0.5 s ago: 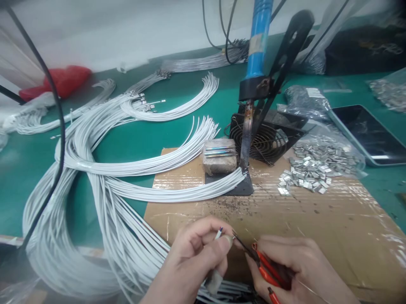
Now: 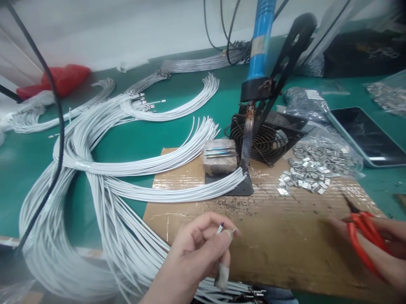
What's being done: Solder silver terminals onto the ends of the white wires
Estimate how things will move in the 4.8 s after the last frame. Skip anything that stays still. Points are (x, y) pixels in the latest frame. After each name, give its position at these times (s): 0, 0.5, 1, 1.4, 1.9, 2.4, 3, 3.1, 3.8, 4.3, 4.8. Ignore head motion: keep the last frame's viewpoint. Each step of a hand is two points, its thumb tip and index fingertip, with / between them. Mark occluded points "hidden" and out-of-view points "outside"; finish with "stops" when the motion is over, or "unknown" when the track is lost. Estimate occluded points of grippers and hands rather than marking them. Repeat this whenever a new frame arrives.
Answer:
red-handled scissors: (312, 248) (375, 224) stops
white wire: (226, 237) (228, 234) (231, 238) (236, 254) (228, 247) (232, 228) (234, 230) (236, 230) (230, 221) stops
white wire: (219, 231) (220, 227) (220, 233) (221, 243) (226, 242) (219, 233) (219, 233) (221, 231) (213, 220) stops
thin solder wire: (307, 283) (306, 277) (305, 271) (298, 256) (309, 258) (294, 270) (284, 257) (285, 256) (352, 223) (301, 254) (300, 253)
left hand: (237, 225)/(235, 237) (238, 223)/(224, 241) (252, 232)/(225, 243) (256, 250)/(232, 257) (242, 234)/(236, 257) (242, 222)/(233, 232) (247, 229)/(237, 240) (245, 227)/(236, 238) (238, 214)/(230, 226) stops

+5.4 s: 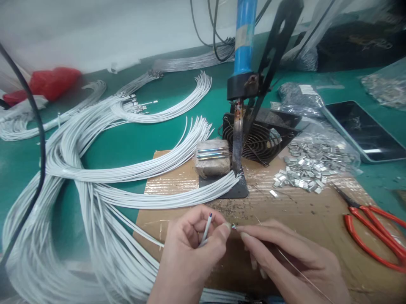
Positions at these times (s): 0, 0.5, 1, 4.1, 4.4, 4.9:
white wire: (225, 228) (225, 229) (227, 230) (213, 193) (214, 189) (214, 187)
white wire: (207, 228) (207, 230) (208, 229) (210, 185) (210, 181) (210, 180)
thin solder wire: (298, 270) (304, 261) (310, 253) (284, 211) (287, 206) (289, 204)
silver terminal: (237, 227) (247, 224) (257, 222) (237, 182) (237, 177) (238, 175)
left hand: (232, 221)/(224, 234) (233, 223)/(226, 234) (235, 223)/(228, 234) (234, 183)/(230, 188) (232, 178)/(230, 183) (234, 176)/(233, 179)

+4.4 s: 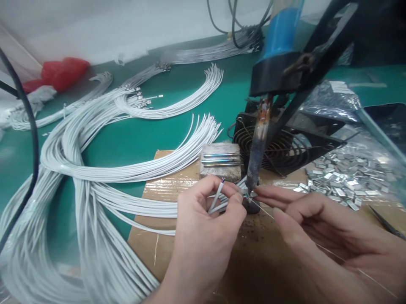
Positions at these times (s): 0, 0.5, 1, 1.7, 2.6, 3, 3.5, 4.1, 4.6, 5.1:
thin solder wire: (324, 248) (328, 248) (329, 249) (330, 250) (328, 249) (328, 248) (330, 250) (329, 251) (329, 249) (333, 251)
right hand: (272, 207)/(282, 237) (275, 206)/(286, 234) (274, 208)/(285, 236) (268, 208)/(284, 235) (268, 211)/(280, 233) (266, 210)/(279, 230) (265, 212)/(278, 231) (266, 212)/(279, 233) (264, 213)/(277, 228) (273, 211)/(277, 221)

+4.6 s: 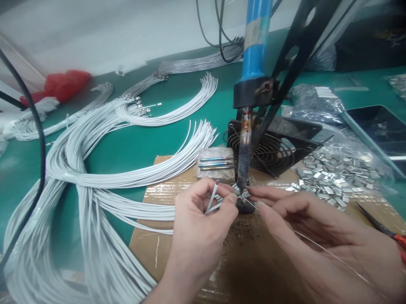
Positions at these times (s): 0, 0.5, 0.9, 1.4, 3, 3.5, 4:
white wire: (215, 207) (215, 207) (215, 208) (215, 209) (215, 249) (241, 244) (241, 244)
white wire: (212, 198) (212, 197) (213, 199) (213, 200) (213, 240) (227, 286) (223, 243)
thin solder wire: (311, 241) (312, 242) (312, 243) (307, 243) hidden (403, 281) hidden
silver terminal: (246, 194) (247, 194) (247, 195) (246, 195) (254, 239) (261, 237) (261, 237)
left hand: (238, 195)/(236, 204) (238, 195)/(236, 205) (239, 196)/(238, 205) (239, 197)/(235, 205) (249, 241)/(240, 248) (259, 290)/(255, 303) (240, 241)/(229, 247)

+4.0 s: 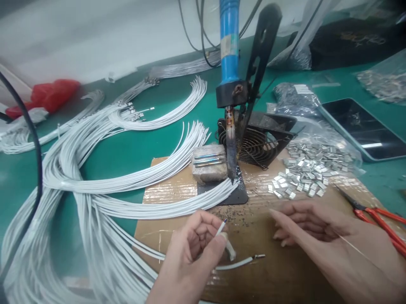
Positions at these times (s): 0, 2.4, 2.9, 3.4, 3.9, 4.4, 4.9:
white wire: (219, 231) (212, 245) (215, 234) (209, 228) (210, 230) stops
silver terminal: hidden hidden hidden (252, 213) (241, 215) (240, 215) (244, 219)
left hand: (234, 226)/(225, 234) (241, 235)/(225, 251) (242, 214)/(225, 234) (237, 217)/(229, 224) (237, 215)/(230, 221) (237, 214)/(229, 224) (237, 223)/(232, 230)

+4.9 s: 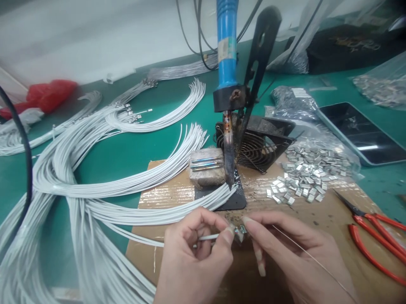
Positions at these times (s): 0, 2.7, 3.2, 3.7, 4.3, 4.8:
white wire: (209, 237) (209, 209) (209, 202) (209, 202) (206, 197) (206, 196)
thin solder wire: (308, 254) hidden (279, 223) (279, 222) (278, 217) (281, 218)
silver terminal: (242, 226) (233, 199) (233, 193) (233, 193) (232, 188) (234, 187)
left hand: (235, 231)/(230, 239) (224, 205)/(226, 212) (225, 195)/(224, 204) (224, 196)/(226, 204) (225, 191)/(224, 195) (227, 188)/(226, 195)

